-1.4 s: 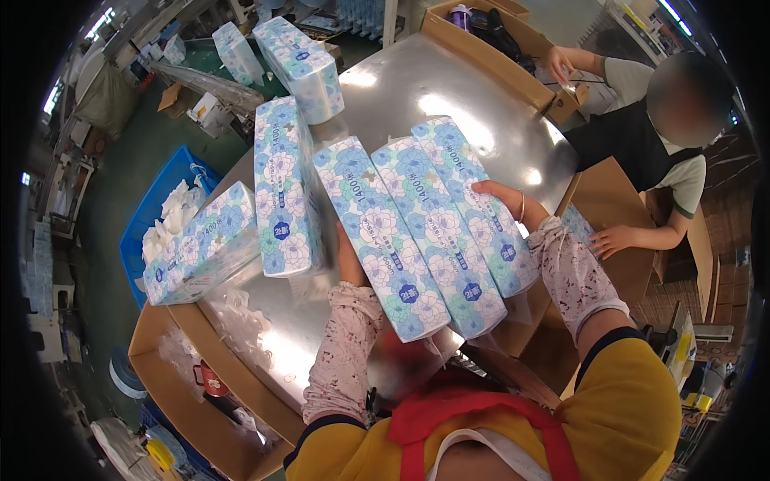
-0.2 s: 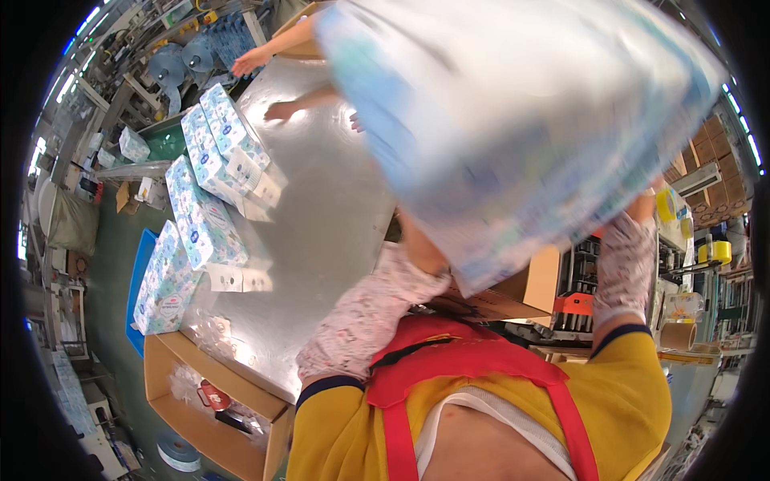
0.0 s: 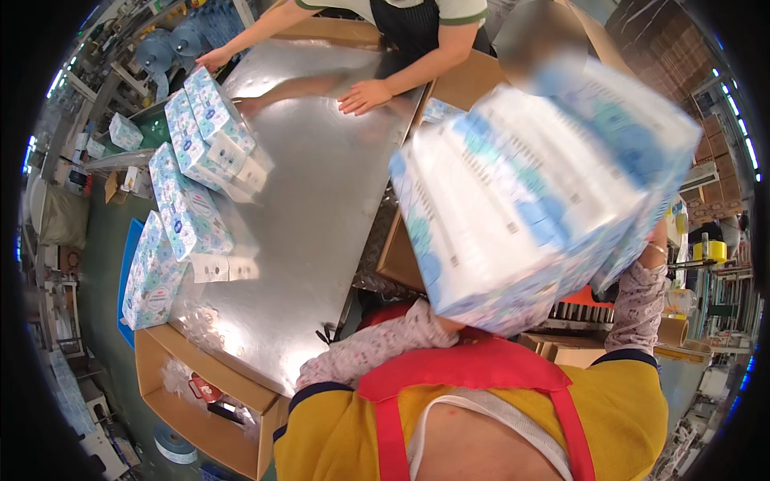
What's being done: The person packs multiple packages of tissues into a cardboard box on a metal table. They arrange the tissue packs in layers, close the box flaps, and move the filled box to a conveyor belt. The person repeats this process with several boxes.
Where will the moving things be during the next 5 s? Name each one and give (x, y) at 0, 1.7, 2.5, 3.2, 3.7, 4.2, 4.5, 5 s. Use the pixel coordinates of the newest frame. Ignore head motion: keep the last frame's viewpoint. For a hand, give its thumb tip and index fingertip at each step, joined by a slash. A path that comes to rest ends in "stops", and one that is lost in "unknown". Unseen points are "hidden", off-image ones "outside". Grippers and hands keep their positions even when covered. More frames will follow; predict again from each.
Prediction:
three blue floral tissue packs: (541, 198) (436, 262) (430, 272) (427, 262) (462, 246) stops
clear plastic hook packets: (205, 325) (205, 325) (205, 325) (205, 325) (207, 326) (210, 327) (207, 330) (403, 234)
left hand: (485, 266)/(485, 246) (419, 299)/(426, 285) (428, 308)/(431, 297) (421, 297)/(449, 287) (479, 271)/(480, 257) (229, 333)/(209, 333) (209, 335)/(205, 330) (388, 261)/(395, 240)
right hand: (637, 233)/(618, 197) (446, 259)/(437, 234) (438, 282)/(442, 278) (439, 260)/(439, 256) (464, 226)/(466, 228) (431, 250)/(429, 249) (451, 251)/(448, 247) (448, 230)/(445, 189)

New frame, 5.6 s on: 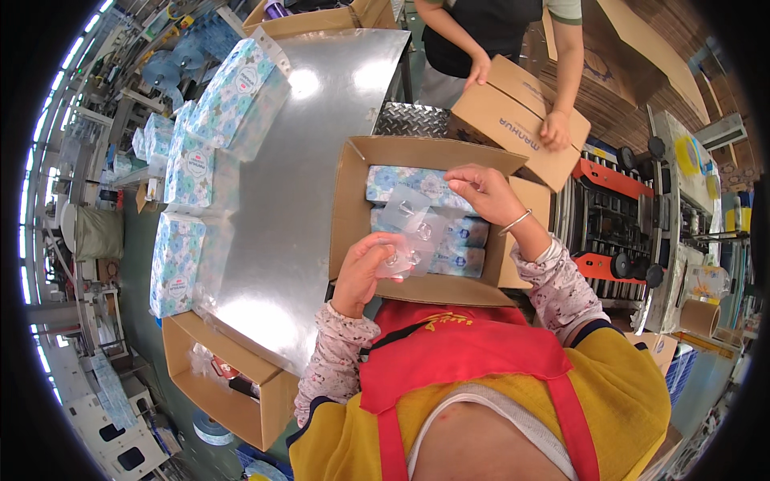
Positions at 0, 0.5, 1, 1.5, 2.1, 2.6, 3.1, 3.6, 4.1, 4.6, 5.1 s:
three blue floral tissue packs: (433, 222) (433, 222) (433, 222) (433, 222) (433, 222) (433, 222) (423, 222) (383, 220) stops
three blue floral tissue packs: hidden hidden hidden (209, 136) (209, 136) (209, 136) (209, 136) (209, 136) (217, 139) (243, 168) (221, 174)
printed cardboard box: (431, 222) (431, 222) (431, 222) (431, 222) (431, 222) (443, 216) (416, 212) (359, 209) stops
clear plastic hook packets: (407, 234) (214, 301) (213, 316) stops
left hand: (387, 248)/(400, 239) (215, 310)/(219, 304) (255, 301)/(259, 296) (431, 260)/(429, 234) (440, 244)/(430, 228) (405, 258)/(392, 237) (400, 290)/(399, 278) (203, 189)/(181, 184) (203, 163)/(184, 175) (208, 204)/(217, 194) (234, 193)/(245, 182)
right hand: (453, 179)/(453, 180) (452, 213)/(456, 208) (462, 269)/(464, 265) (437, 272)/(429, 247) (454, 209)/(444, 241) (451, 262)/(449, 240) (428, 220)/(431, 198) (274, 146)/(274, 137) (224, 142)/(231, 130) (227, 119)/(238, 132) (253, 84)/(264, 69)

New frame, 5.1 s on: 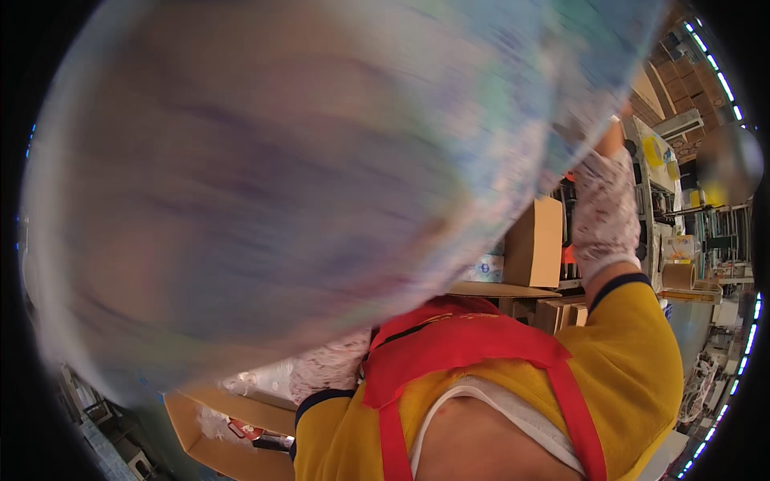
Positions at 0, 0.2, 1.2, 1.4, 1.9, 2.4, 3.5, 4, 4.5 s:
three blue floral tissue packs: (325, 168) (525, 212) (447, 233) (448, 228) (450, 229) (446, 224) (464, 203) hidden hidden
printed cardboard box: (511, 253) (511, 253) (511, 253) (511, 253) (511, 253) (504, 239) (472, 218) (502, 223) (602, 207)
left hand: (363, 210)/(371, 193) (420, 291)/(421, 281) (413, 262)/(388, 226) (415, 263)/(389, 238) (431, 233)/(416, 189) (416, 214)/(410, 188) (431, 240)/(419, 189) (404, 233)/(385, 218) (517, 195)/(499, 177)
right hand: (568, 80)/(511, 46) (620, 223)/(577, 177) (503, 201)/(511, 196) (486, 231)/(499, 225) (491, 240)/(504, 212) (529, 231)/(532, 219) (506, 173)/(516, 155) (504, 230)/(519, 213) (568, 200)/(579, 193)

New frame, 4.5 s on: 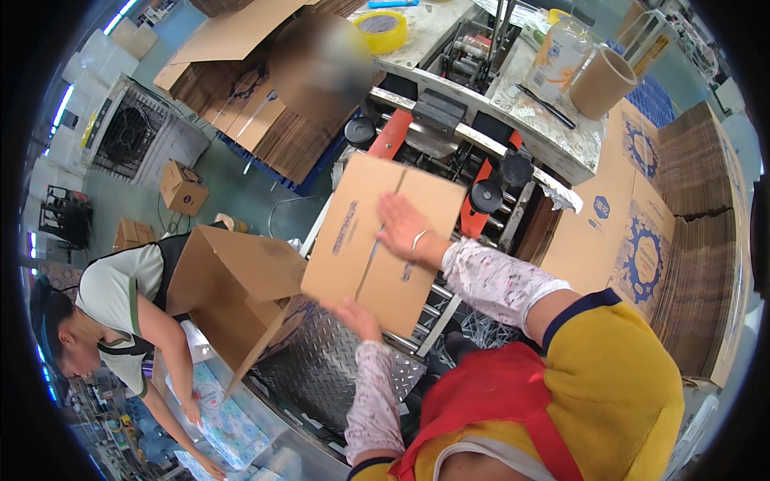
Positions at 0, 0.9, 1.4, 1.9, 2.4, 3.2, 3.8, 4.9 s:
printed cardboard box: (383, 243) (453, 178) (453, 178) hidden hidden hidden hidden hidden
printed cardboard box: (614, 234) (629, 250) (631, 264) outside (358, 474) (344, 470) (318, 442) (377, 356)
left hand: (348, 299)/(326, 303) (395, 368)/(396, 365) (382, 376)/(378, 371) (464, 455)/(474, 445) outside (287, 463)/(279, 459) (323, 431)/(283, 417) (324, 417)/(325, 399)
right hand: (381, 234)/(383, 204) (536, 274)/(537, 258) (549, 284)/(552, 271) outside (433, 340)/(474, 272) (446, 418)/(414, 367) (244, 389)/(249, 370) (466, 260)/(462, 266)

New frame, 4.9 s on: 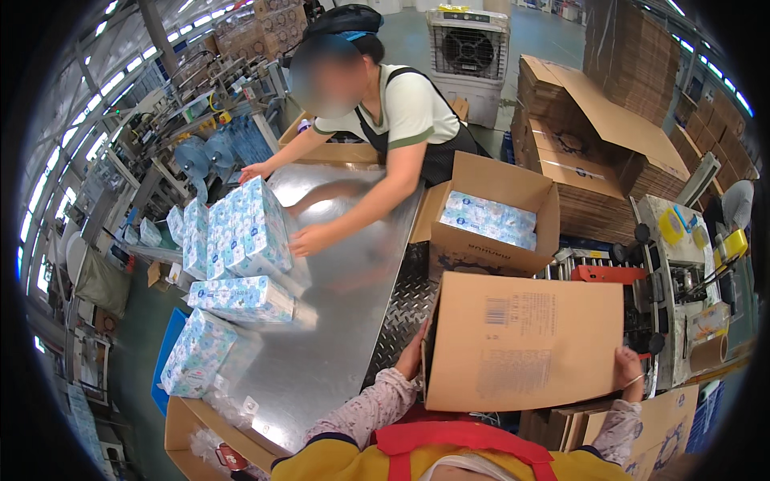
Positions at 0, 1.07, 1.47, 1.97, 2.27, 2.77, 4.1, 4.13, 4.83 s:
printed cardboard box: (523, 343) (460, 336) (455, 334) (414, 332) stops
three blue floral tissue packs: hidden hidden (228, 278) (227, 281) (240, 252) (245, 252) (275, 249) (289, 242) (394, 345)
left hand: (420, 328)/(431, 323) (401, 314)/(407, 298) (375, 314)/(365, 302) (273, 296)/(264, 265) (263, 221)/(240, 213) (247, 270)/(219, 267) (251, 257)/(262, 239) (266, 250)/(277, 232) (377, 389)/(365, 364)
right hand: (613, 351)/(603, 354) (514, 354)/(517, 347) (507, 354)/(511, 351) (390, 321)/(388, 304) (325, 313)/(329, 286) (287, 245)/(292, 246) (351, 201)/(338, 189) (372, 197)/(357, 182) (413, 337)/(407, 319)

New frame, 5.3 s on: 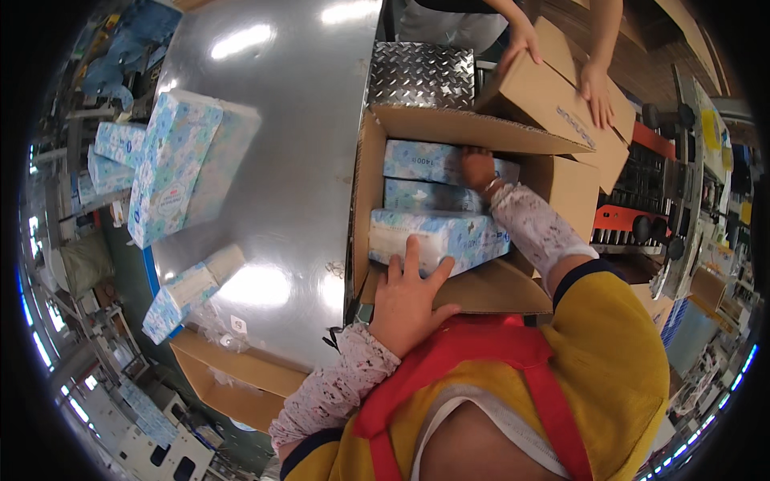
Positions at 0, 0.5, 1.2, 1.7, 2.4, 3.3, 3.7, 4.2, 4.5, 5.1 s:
three blue floral tissue packs: (443, 204) (442, 204) (438, 222) (451, 215) (454, 201) (445, 218) stops
clear plastic hook packet: (237, 325) (237, 325) (237, 325) (237, 325) (237, 325) (243, 323) (245, 322) (245, 335) (367, 296) hidden
left hand: (451, 306)/(448, 259) (439, 276)/(420, 243) (448, 297)/(433, 269) (432, 252)/(427, 238) (455, 275)/(452, 254) (508, 218)/(505, 208) (250, 305)/(233, 318) (232, 349)/(230, 347) (359, 269)/(371, 263) (256, 288)/(242, 284)
right hand: (463, 160)/(467, 150) (442, 204)/(448, 205) (446, 222)/(446, 219) (460, 210)/(451, 199) (442, 211)/(454, 195) (488, 237)/(491, 228) (444, 209)/(445, 203) (465, 201)/(471, 203) (478, 188)/(482, 182) (478, 169)/(481, 167)

